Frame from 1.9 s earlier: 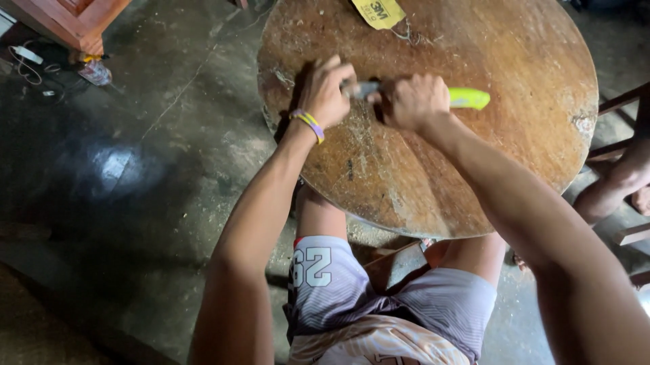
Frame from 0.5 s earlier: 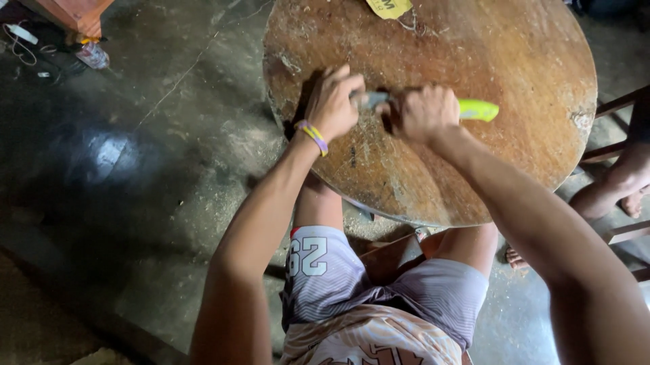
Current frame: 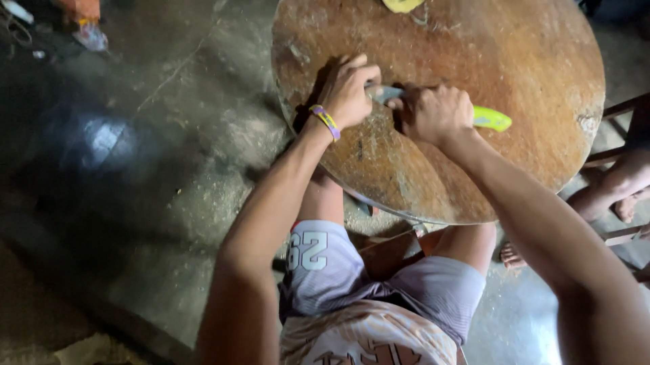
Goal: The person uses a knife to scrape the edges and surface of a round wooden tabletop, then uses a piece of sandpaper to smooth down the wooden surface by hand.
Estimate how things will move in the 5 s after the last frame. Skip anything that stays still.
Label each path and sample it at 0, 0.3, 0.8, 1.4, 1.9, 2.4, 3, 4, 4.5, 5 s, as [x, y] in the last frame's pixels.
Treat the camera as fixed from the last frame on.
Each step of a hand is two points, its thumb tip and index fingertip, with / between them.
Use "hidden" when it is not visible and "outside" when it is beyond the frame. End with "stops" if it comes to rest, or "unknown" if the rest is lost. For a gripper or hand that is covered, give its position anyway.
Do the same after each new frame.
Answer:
knife with lime-green handle: [437, 106] [433, 93] [433, 98] [437, 123] [438, 148] [437, 149] [446, 170] [519, 212] [521, 251] [532, 233]
left hand: [372, 89]/[371, 91] [374, 80]/[371, 77] [365, 78]/[367, 83] [368, 110]/[364, 112] [372, 137]/[368, 139] [374, 136]/[368, 138] [383, 156]/[373, 159] [436, 271]/[450, 229] [428, 178]/[431, 130] [244, 58]/[215, 40]
right hand: [393, 103]/[410, 95] [392, 91]/[420, 96] [397, 97]/[420, 108] [390, 126]/[409, 127] [395, 149]/[410, 139] [393, 152]/[405, 137] [400, 173]/[417, 166] [507, 201]/[509, 221] [526, 232]/[513, 263] [530, 215]/[525, 238]

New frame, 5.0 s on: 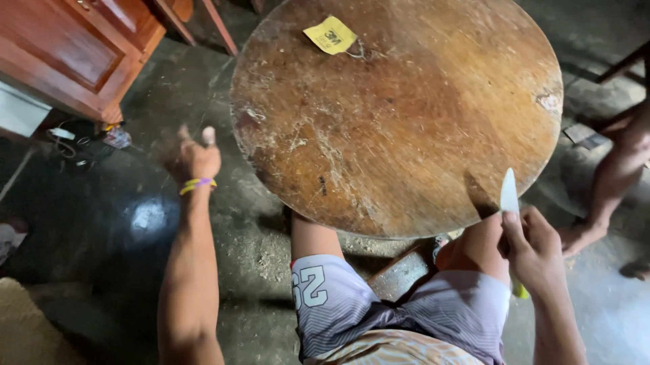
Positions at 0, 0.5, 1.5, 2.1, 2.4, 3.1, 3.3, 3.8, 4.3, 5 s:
knife with lime-green handle: [515, 231] [500, 205] [496, 205] [442, 207] [400, 166] [393, 148] [393, 146] [385, 150] [378, 145] [379, 146]
left hand: [211, 134]/[186, 127] [417, 216]/[424, 161] [295, 219]/[279, 190] [270, 194]/[267, 191] [337, 170]/[337, 168] [321, 149]/[323, 153] [317, 147]/[323, 150] [310, 148]/[317, 141] [309, 147]/[314, 139] [311, 138]/[311, 138]
right hand: [507, 213]/[510, 237] [449, 196]/[487, 195] [456, 196]/[489, 191] [396, 203]/[414, 196] [358, 172]/[375, 167] [349, 153]/[372, 144] [352, 149]/[363, 135] [363, 144]/[375, 150] [346, 144]/[365, 146] [338, 143]/[371, 148]

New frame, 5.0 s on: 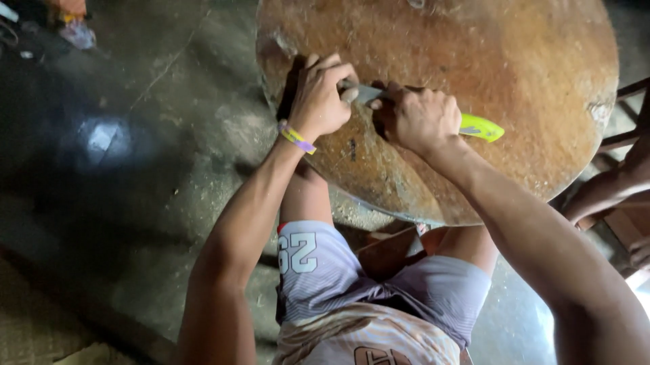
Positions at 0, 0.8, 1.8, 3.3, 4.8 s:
knife with lime-green handle: [422, 111] [423, 78] [441, 139] [457, 176] [453, 177]
left hand: [345, 82]/[348, 82] [344, 57]/[346, 62] [373, 115]/[368, 117] [379, 156]/[374, 162] [378, 159]/[374, 163]
right hand: [377, 95]/[409, 111] [379, 75]/[392, 67] [394, 130]/[404, 119] [410, 177]/[425, 169] [411, 186]/[417, 161]

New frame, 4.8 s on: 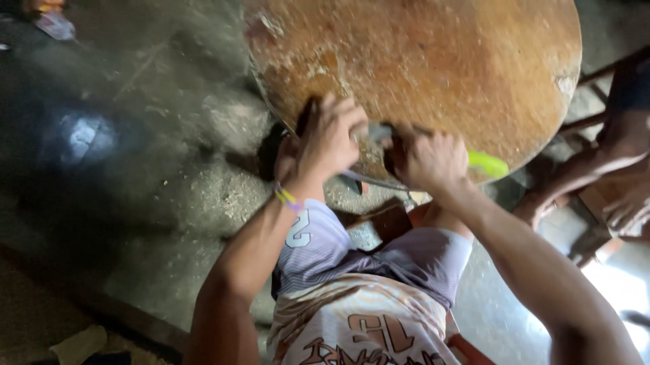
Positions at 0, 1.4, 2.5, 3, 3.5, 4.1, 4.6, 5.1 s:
knife with lime-green handle: [433, 148] [441, 187] [508, 202] [515, 217] [490, 215] [458, 167] [441, 120] [437, 122]
left hand: [364, 135]/[359, 138] [372, 154]/[369, 157] [427, 233]/[441, 192] [280, 72]/[268, 45] [373, 146]/[376, 118] [362, 108]/[367, 95] [363, 98]/[361, 97] [361, 102]/[357, 102]
right hand: [395, 159]/[399, 136] [401, 173]/[411, 166] [503, 186]/[510, 219] [515, 196]/[512, 230] [488, 198]/[484, 221] [417, 162]/[429, 147] [392, 109]/[402, 96] [388, 116]/[392, 98]

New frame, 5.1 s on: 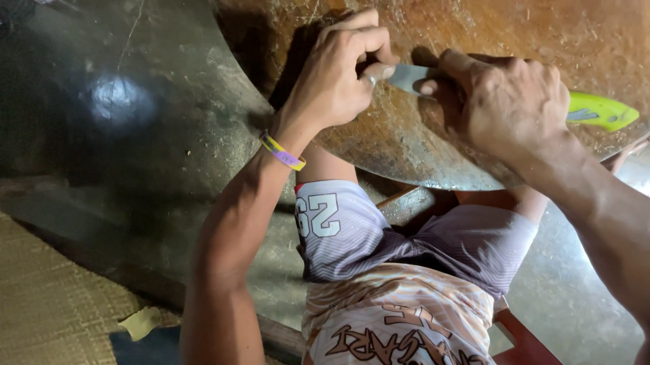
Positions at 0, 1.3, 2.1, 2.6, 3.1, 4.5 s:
knife with lime-green handle: [506, 93] [484, 113] [482, 93] [498, 118] [534, 116] [530, 195]
left hand: [383, 70]/[376, 74] [369, 65]/[365, 75] [367, 63]/[362, 71] [379, 91]/[373, 99] [398, 85]/[402, 96] [430, 135]/[418, 143]
right hand: [425, 88]/[431, 53] [426, 84]/[431, 66] [464, 89]/[465, 97] [426, 116]/[435, 86] [461, 104]/[470, 83] [461, 165]/[463, 132]

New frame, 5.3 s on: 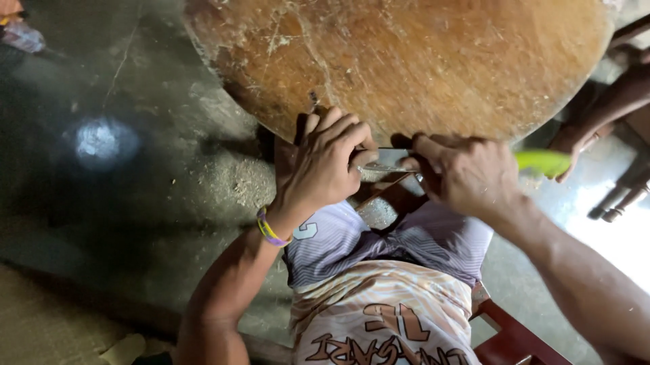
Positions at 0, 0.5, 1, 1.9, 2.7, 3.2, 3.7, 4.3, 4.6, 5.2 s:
knife with lime-green handle: [465, 159] [402, 72] [423, 113] [427, 111] [449, 144] [454, 166] [448, 152] [442, 164] [442, 171] [453, 158]
left hand: [380, 150]/[362, 150] [308, 105]/[310, 106] [327, 137]/[329, 136] [336, 127]/[333, 129] [364, 145]/[356, 149] [357, 156]/[353, 160] [358, 145]/[351, 150] [350, 150]/[343, 157] [356, 159]/[346, 167] [371, 143]/[361, 144]
right hand: [413, 158]/[423, 151] [354, 94]/[380, 85] [370, 125]/[386, 107] [379, 122]/[397, 111] [407, 151]/[423, 143] [410, 166]/[416, 150] [406, 173]/[413, 140] [402, 170]/[406, 142] [399, 170]/[411, 161] [405, 156]/[413, 143]

